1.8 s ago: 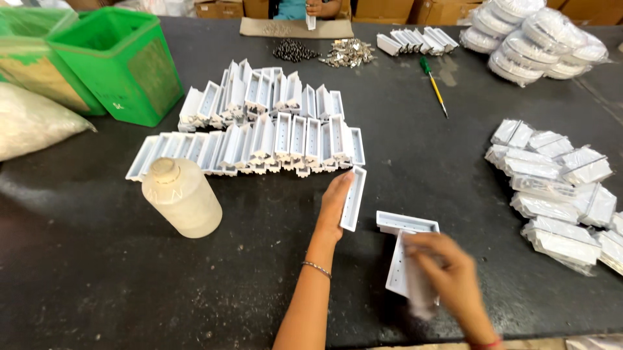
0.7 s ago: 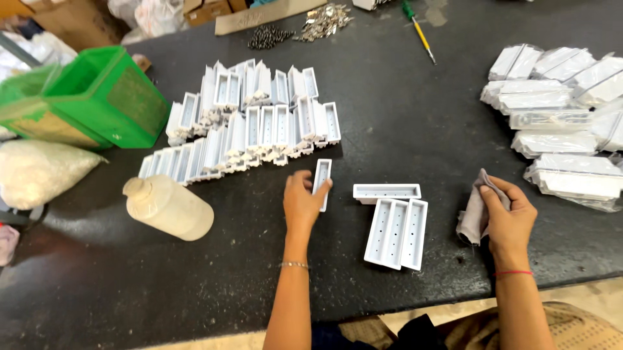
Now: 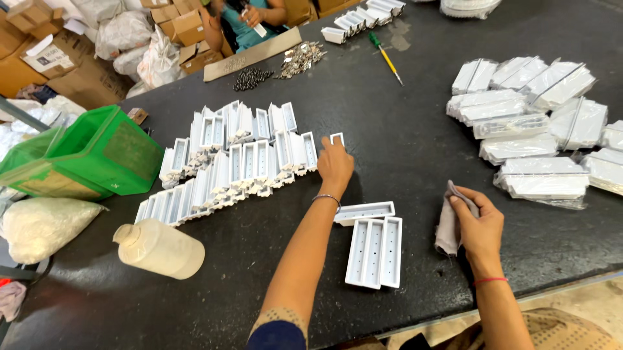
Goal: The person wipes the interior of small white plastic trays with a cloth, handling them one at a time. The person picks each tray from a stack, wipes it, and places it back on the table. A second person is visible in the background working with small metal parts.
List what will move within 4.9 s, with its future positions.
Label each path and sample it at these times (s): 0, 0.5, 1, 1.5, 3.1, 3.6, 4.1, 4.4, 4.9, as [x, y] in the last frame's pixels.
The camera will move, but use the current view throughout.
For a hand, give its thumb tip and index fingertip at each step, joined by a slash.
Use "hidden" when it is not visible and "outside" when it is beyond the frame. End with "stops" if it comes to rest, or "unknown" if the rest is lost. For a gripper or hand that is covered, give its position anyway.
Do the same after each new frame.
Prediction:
grey wiping cloth: [450, 222] [447, 220] [448, 224] [446, 226] hidden [377, 209] [226, 273] [212, 244] [232, 252]
translucent plastic bottle: [161, 249] [161, 249] [161, 249] [161, 249] [161, 249] [168, 241] [211, 247] [213, 249] [236, 251]
white plastic tray: [338, 146] [319, 140] [319, 149] stops
white plastic tray: [365, 212] [365, 212] [365, 212] [328, 198] [311, 233] stops
left hand: [343, 152]/[337, 143] [328, 142]/[322, 136] [352, 219]/[356, 196] [330, 216]/[316, 202] [284, 223]/[251, 214] [198, 241]/[142, 239] [235, 258]/[183, 239] [240, 263]/[190, 238] [200, 253]/[217, 245]
right hand: [453, 198]/[454, 188] [451, 196]/[453, 187] [452, 199]/[454, 190] [452, 200]/[454, 191] [443, 167]/[446, 159] [370, 189]/[371, 178] [207, 249]/[202, 236] [211, 255]/[211, 241] [232, 267]/[229, 253]

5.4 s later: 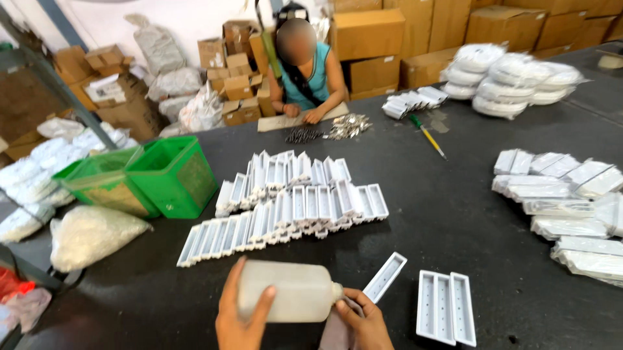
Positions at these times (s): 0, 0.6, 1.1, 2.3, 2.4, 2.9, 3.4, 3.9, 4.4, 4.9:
grey wiping cloth: [337, 329] [286, 280] [392, 312] [529, 336] [534, 332] [396, 267] [381, 311] [377, 320] [381, 313] [397, 263]
translucent plastic bottle: [287, 292] [283, 307] [229, 287] [220, 280] stops
white plastic tray: [385, 278] [385, 278] [385, 278] [363, 254] [368, 251] [371, 258] [368, 257] [368, 257] [372, 258] [375, 258]
left hand: [267, 293]/[243, 269] [306, 324]/[273, 286] [256, 305]/[212, 303] [361, 239]/[371, 232] [354, 236]/[370, 227] [367, 236]/[377, 231] stops
right hand: [337, 302]/[336, 290] [301, 299]/[285, 285] [387, 283]/[377, 271] [542, 303]/[532, 291] [541, 297]/[530, 279] [397, 235]/[393, 229] [376, 277]/[368, 269] [373, 286]/[366, 275] [376, 280]/[370, 271] [395, 236]/[395, 228]

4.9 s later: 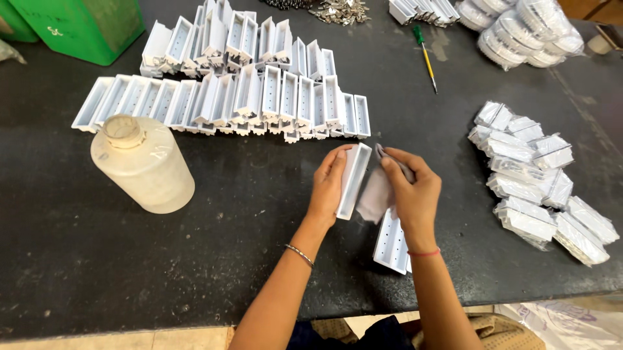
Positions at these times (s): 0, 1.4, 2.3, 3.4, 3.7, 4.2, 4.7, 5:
grey wiping cloth: [376, 192] [350, 250] [357, 251] [392, 192] [372, 194] [356, 254] [381, 204] [367, 236]
left hand: [341, 153]/[355, 149] [344, 153]/[351, 148] [337, 152]/[348, 149] [352, 159]/[367, 154] [351, 159]/[364, 157] [348, 158]/[362, 155] [349, 162]/[364, 158] [344, 160]/[357, 155]
right hand: [384, 163]/[386, 153] [343, 224]/[335, 213] [356, 228]/[344, 216] [400, 160]/[399, 152] [378, 159]/[376, 150] [348, 231]/[338, 219] [385, 177]/[380, 165] [367, 206]/[360, 192]

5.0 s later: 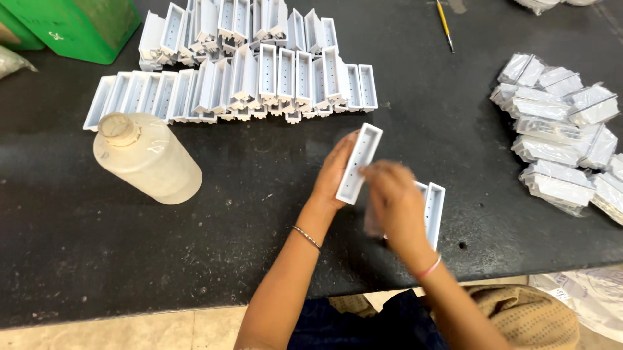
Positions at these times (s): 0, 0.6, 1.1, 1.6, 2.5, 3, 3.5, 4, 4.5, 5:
grey wiping cloth: [374, 214] [445, 264] [478, 228] [474, 229] [472, 230] [468, 227] [472, 228] [473, 228] [478, 226] [387, 177]
white plastic tray: [359, 163] [339, 155] [341, 164] [333, 171] [336, 162] [384, 119] [385, 82] stops
white plastic tray: [397, 212] [397, 212] [397, 212] [397, 212] [397, 212] [397, 212] [397, 212] [396, 205] [363, 163] [364, 168]
left hand: [349, 137]/[363, 131] [331, 131]/[346, 128] [333, 137]/[347, 133] [321, 130]/[345, 141] [358, 182]/[339, 151] [396, 156]/[399, 140] [396, 115]/[407, 100] [388, 191]/[379, 195] [352, 138]/[365, 133] [358, 142]/[372, 136]
right hand: [372, 184]/[363, 169] [445, 228]/[437, 220] [498, 207]/[499, 199] [492, 208]/[494, 201] [490, 209]/[492, 201] [486, 207]/[487, 199] [490, 208]/[490, 199] [492, 209]/[493, 201] [493, 202]/[493, 193] [388, 145]/[385, 133]

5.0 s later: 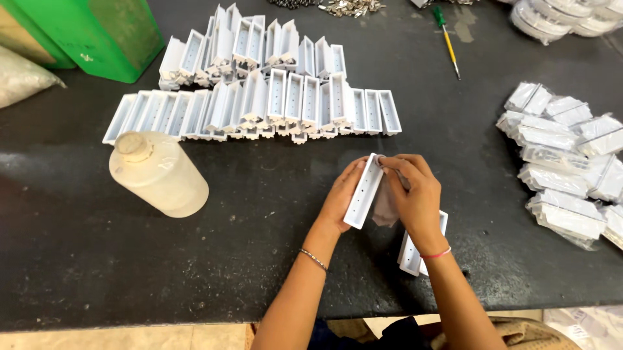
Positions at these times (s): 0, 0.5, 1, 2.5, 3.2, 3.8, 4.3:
grey wiping cloth: [386, 201] [385, 206] [377, 214] [362, 268] [358, 264] [384, 208] [388, 209]
white plastic tray: [364, 191] [368, 198] [364, 197] [355, 193] [348, 189] [356, 200] [361, 202]
left hand: [360, 165]/[373, 159] [361, 172]/[375, 165] [356, 170]/[369, 163] [350, 166]/[358, 160] [340, 162]/[352, 155] [356, 170]/[369, 165] [361, 172]/[371, 167]
right hand: [387, 170]/[385, 158] [389, 182]/[382, 171] [380, 189]/[373, 179] [360, 240]/[347, 230] [357, 234]/[350, 221] [386, 181]/[382, 171] [386, 174]/[381, 164]

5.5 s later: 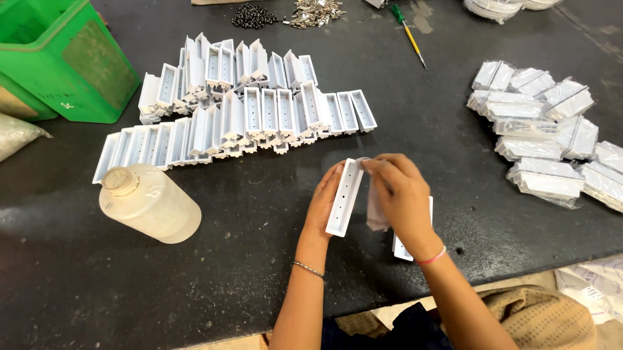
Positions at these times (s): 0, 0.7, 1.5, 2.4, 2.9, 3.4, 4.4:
grey wiping cloth: [377, 204] [380, 287] [468, 225] [467, 226] [464, 225] stops
white plastic tray: [345, 197] [335, 191] [328, 190] [339, 192] [334, 193] [330, 200] [328, 91]
left hand: [339, 168]/[352, 162] [325, 169]/[337, 162] [325, 173]/[337, 165] [324, 169]/[338, 167] [330, 169]/[332, 165] [328, 179]/[314, 169] [335, 104]/[319, 90]
right hand: [375, 173]/[370, 164] [365, 251]/[356, 245] [480, 203]/[482, 196] [478, 203]/[479, 195] [474, 201]/[475, 193] [475, 201]/[475, 193] [468, 199]/[466, 191]

